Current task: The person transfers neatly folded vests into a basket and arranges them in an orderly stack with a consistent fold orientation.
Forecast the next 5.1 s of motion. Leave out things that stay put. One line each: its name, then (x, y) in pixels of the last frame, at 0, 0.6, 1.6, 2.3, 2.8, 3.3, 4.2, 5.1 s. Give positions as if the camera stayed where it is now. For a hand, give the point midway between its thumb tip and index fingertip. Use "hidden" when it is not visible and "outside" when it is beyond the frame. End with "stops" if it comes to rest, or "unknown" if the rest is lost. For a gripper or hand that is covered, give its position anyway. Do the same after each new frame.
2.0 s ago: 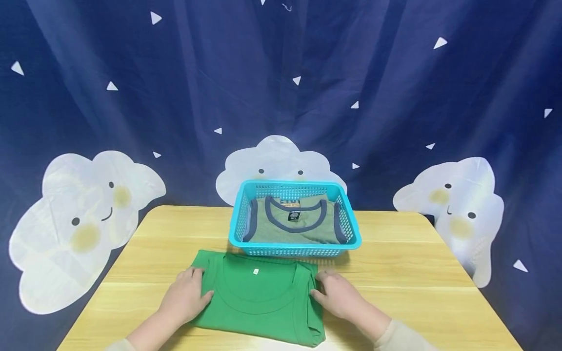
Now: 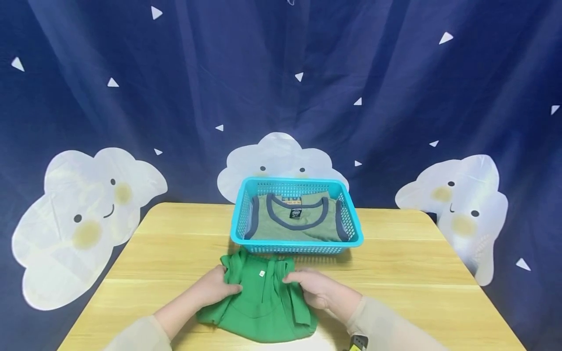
bright green folded vest: (260, 297) (260, 298) (262, 301) (259, 297) (256, 290) (260, 280) (275, 242) (291, 218)
left hand: (231, 282) (244, 284) (257, 277) (250, 272) (247, 264) (249, 254) (263, 219) (272, 199)
right hand: (278, 285) (263, 285) (259, 283) (257, 276) (256, 268) (258, 258) (273, 224) (300, 197)

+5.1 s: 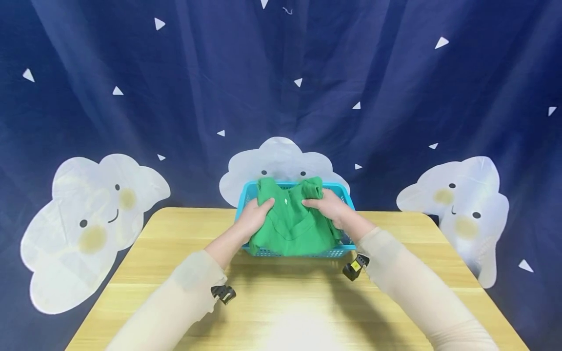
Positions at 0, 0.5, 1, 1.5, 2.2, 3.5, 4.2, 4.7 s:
left hand: (273, 202) (271, 197) (266, 194) (264, 199) (264, 204) (255, 201) (253, 213) (261, 207)
right hand: (301, 200) (310, 193) (316, 192) (319, 197) (322, 200) (332, 197) (338, 205) (332, 198)

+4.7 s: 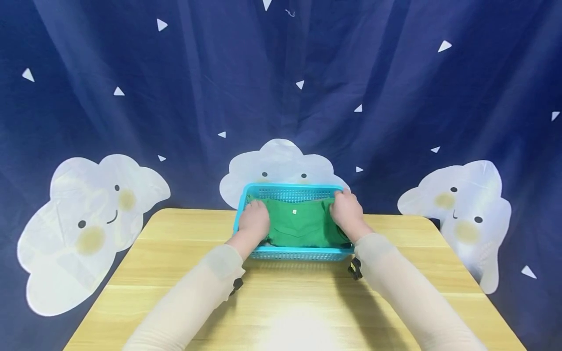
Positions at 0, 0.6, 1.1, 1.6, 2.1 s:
left hand: (261, 209) (274, 221) (272, 224) stops
right hand: (333, 201) (314, 219) (316, 221) unknown

